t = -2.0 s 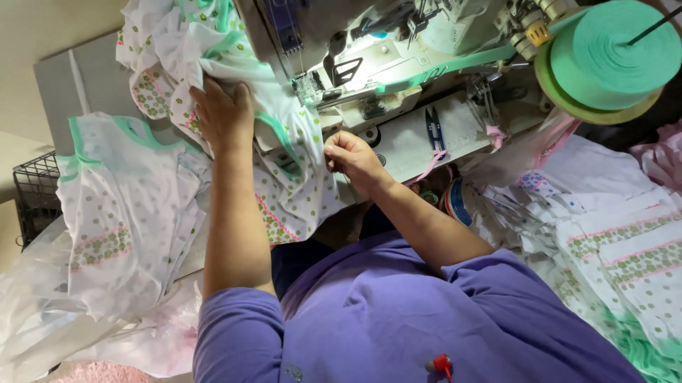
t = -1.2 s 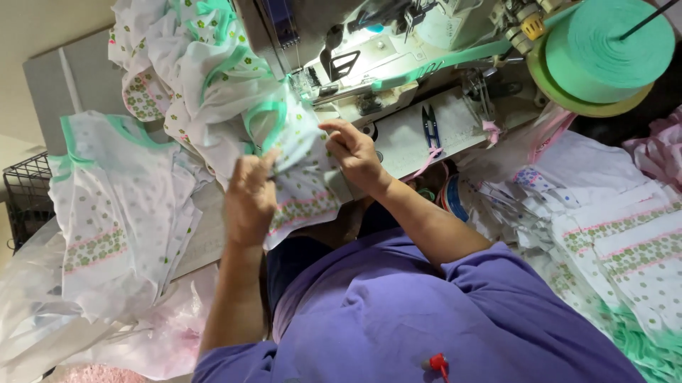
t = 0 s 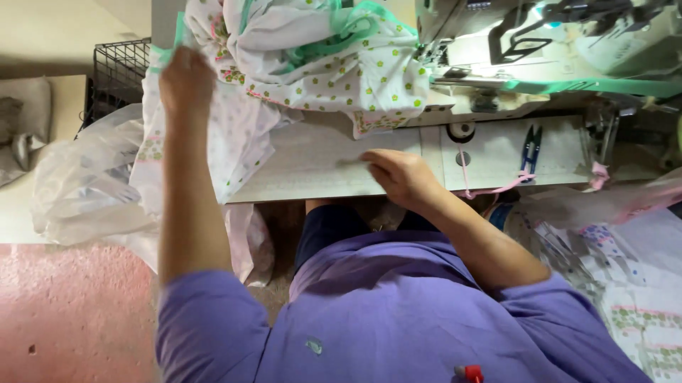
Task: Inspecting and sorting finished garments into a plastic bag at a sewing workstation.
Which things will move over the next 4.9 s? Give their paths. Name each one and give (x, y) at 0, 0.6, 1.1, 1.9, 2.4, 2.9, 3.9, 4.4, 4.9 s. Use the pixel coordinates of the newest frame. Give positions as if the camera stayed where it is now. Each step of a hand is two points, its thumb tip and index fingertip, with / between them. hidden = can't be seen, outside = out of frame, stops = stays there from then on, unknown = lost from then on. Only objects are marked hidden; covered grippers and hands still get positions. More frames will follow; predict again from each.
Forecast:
white floral garment with green trim: (213, 128) (197, 132) (198, 137) (199, 142) (295, 169) (396, 161) (414, 146) (407, 138) (397, 121)
left hand: (213, 75)/(204, 59) (225, 179)/(226, 176) (218, 195)/(215, 193) (238, 188)/(231, 181) (312, 85)/(309, 81) (435, 117)/(443, 90) (383, 152)/(393, 131) (386, 124)/(365, 105) (370, 85)/(365, 59)
right hand: (369, 167)/(360, 157) (266, 113)/(268, 111) (250, 105)/(255, 99) (251, 133)/(250, 111) (371, 183)/(370, 172) (424, 151)/(432, 154) (454, 150)/(456, 156) (451, 178)/(451, 184) (437, 162)/(434, 162)

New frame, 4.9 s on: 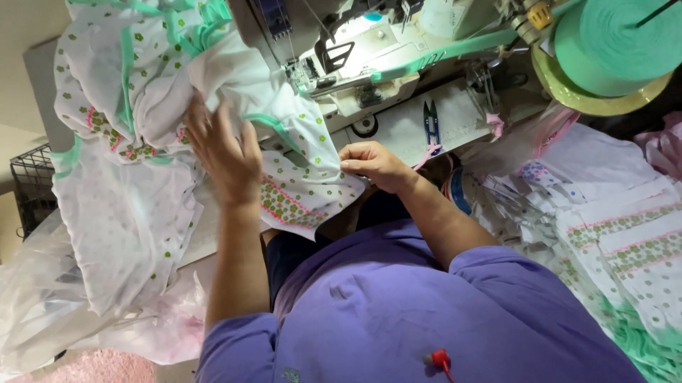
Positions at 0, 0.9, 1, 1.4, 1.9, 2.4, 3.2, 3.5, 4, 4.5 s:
white floral garment with green trim: (282, 144) (259, 118) (258, 111) (239, 103) (233, 88) (233, 88) (233, 88) (233, 88) hidden hidden
white floral garment with green trim: (126, 223) (126, 223) (126, 223) (126, 223) (103, 223) (92, 212) (293, 176) (303, 163) (281, 147) (269, 136)
left hand: (247, 119)/(230, 99) (251, 161)/(268, 136) (241, 137)/(258, 116) (224, 132)/(208, 98) (161, 257)/(161, 240) (96, 261)/(87, 272) (304, 118)/(292, 89) (292, 172)/(291, 147) (248, 105)/(212, 82) (301, 183)/(295, 155)
right hand: (340, 164)/(338, 166) (327, 135)/(318, 120) (320, 121)/(310, 111) (288, 131)/(276, 119) (181, 154)/(186, 165) (154, 207)/(140, 198) (362, 151)/(358, 159) (356, 154)/(354, 161) (341, 173)/(345, 180) (339, 170)/(331, 162)

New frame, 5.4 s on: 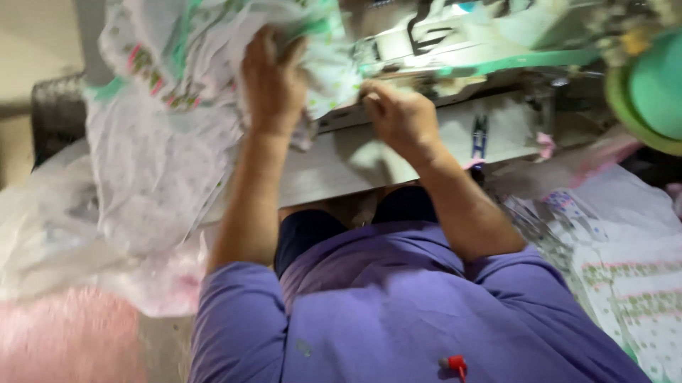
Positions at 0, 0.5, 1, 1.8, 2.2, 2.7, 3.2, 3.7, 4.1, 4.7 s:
white floral garment with green trim: (160, 170) (150, 170) (152, 168) (349, 188) (356, 171) (361, 161) (352, 135) (346, 121) (338, 115) (314, 56)
left hand: (300, 61)/(304, 39) (208, 196)/(203, 194) (199, 196)/(199, 194) (361, 121)/(370, 96) (378, 104)/(368, 72) (336, 161)/(338, 134) (328, 86)/(310, 52) (318, 74)/(309, 41) (323, 179)/(346, 146) (298, 60)/(313, 35)
right hand: (368, 102)/(366, 89) (231, 161)/(219, 158) (223, 165)/(210, 153) (390, 169)/(385, 166) (414, 145)/(412, 150) (416, 146)/(415, 150) (396, 153)/(397, 160) (388, 162)/(383, 154) (394, 155)/(394, 125) (377, 103)/(374, 94)

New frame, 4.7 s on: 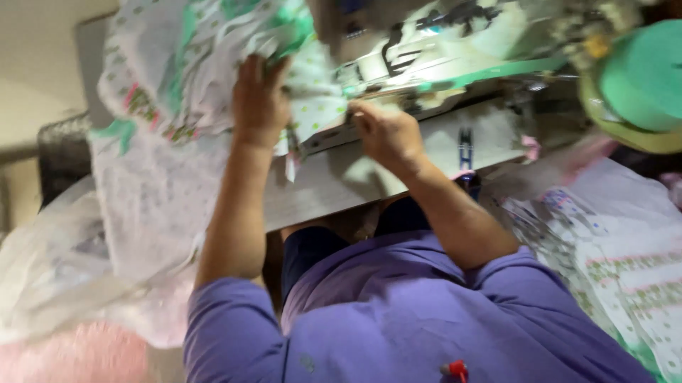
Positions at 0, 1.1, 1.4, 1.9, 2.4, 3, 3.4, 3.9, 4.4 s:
white floral garment with green trim: (293, 80) (293, 94) (293, 94) (293, 94) (293, 94) (293, 94) hidden hidden hidden
white floral garment with green trim: (155, 197) (155, 198) (167, 199) (328, 213) (342, 198) (357, 180) (344, 161) (340, 141) (335, 149)
left hand: (280, 85)/(292, 61) (210, 216)/(206, 212) (152, 230)/(140, 231) (346, 139)/(357, 126) (355, 127)/(347, 97) (324, 182)/(323, 157) (303, 108)/(277, 81) (303, 106)/(291, 84) (301, 198)/(324, 171)
right hand: (358, 118)/(355, 109) (224, 186)/(222, 175) (191, 164)/(184, 156) (362, 158)/(352, 136) (380, 169)/(372, 150) (396, 167)/(396, 171) (382, 174)/(381, 178) (386, 167)/(379, 162) (388, 165)/(384, 143)

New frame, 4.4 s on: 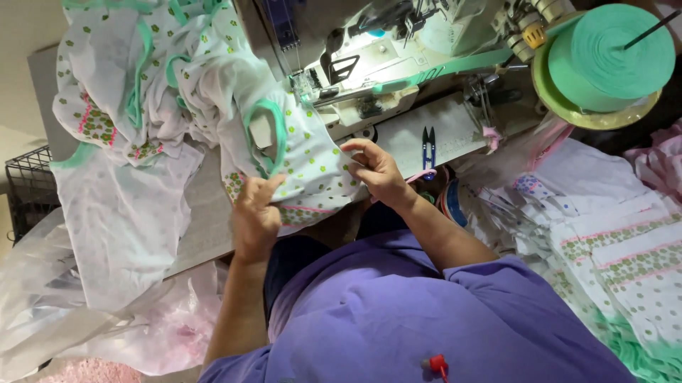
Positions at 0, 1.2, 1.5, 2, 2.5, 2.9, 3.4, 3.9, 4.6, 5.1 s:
white floral garment with green trim: (286, 154) (229, 92) (229, 92) (229, 92) (229, 92) (229, 92) hidden hidden hidden hidden
white floral garment with green trim: (123, 218) (118, 215) (116, 225) (272, 196) (306, 191) (306, 173) (285, 160) (278, 146) (271, 128) (251, 107)
left hand: (265, 206)/(284, 177) (174, 246)/(171, 242) (127, 264)/(124, 261) (275, 144)/(275, 141) (308, 134)/(290, 108) (302, 175)/(299, 151) (260, 120)/(229, 95) (251, 107)/(230, 82) (243, 147)/(264, 133) (230, 145)/(233, 120)
right hand: (349, 166)/(342, 145) (188, 196)/(176, 194) (149, 187)/(142, 181) (328, 180)/(320, 175) (360, 176)/(361, 185) (358, 165)/(358, 174) (340, 178)/(343, 188) (339, 171)/(338, 176) (325, 143)/(316, 126) (305, 142)/(298, 126)

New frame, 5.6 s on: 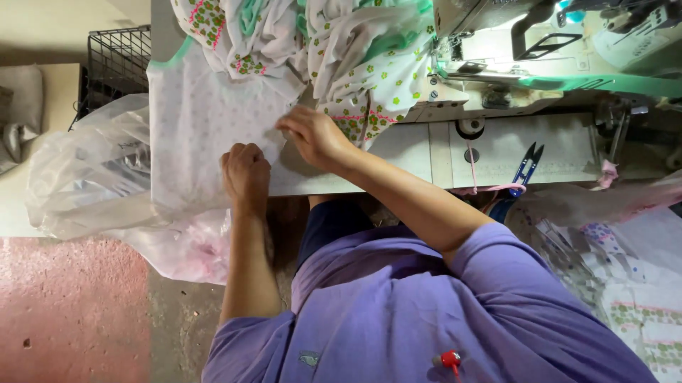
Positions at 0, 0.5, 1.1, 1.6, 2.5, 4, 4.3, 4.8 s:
white floral garment with green trim: (213, 128) (212, 132) (249, 171) (406, 161) (412, 141) (403, 128) (400, 127) (395, 69)
left hand: (259, 167)/(258, 168) (259, 171)/(258, 170) (246, 121)/(233, 118) (432, 107)/(433, 76) (371, 164)/(373, 122) (380, 176)/(402, 146) (368, 173)/(394, 149) (350, 49)/(373, 44)
right hand: (288, 130)/(276, 125) (282, 131)/(270, 121) (324, 182)/(315, 183) (456, 171)/(446, 158) (495, 146)/(455, 157) (448, 179)/(446, 165) (456, 176)/(458, 148) (447, 109)/(441, 92)

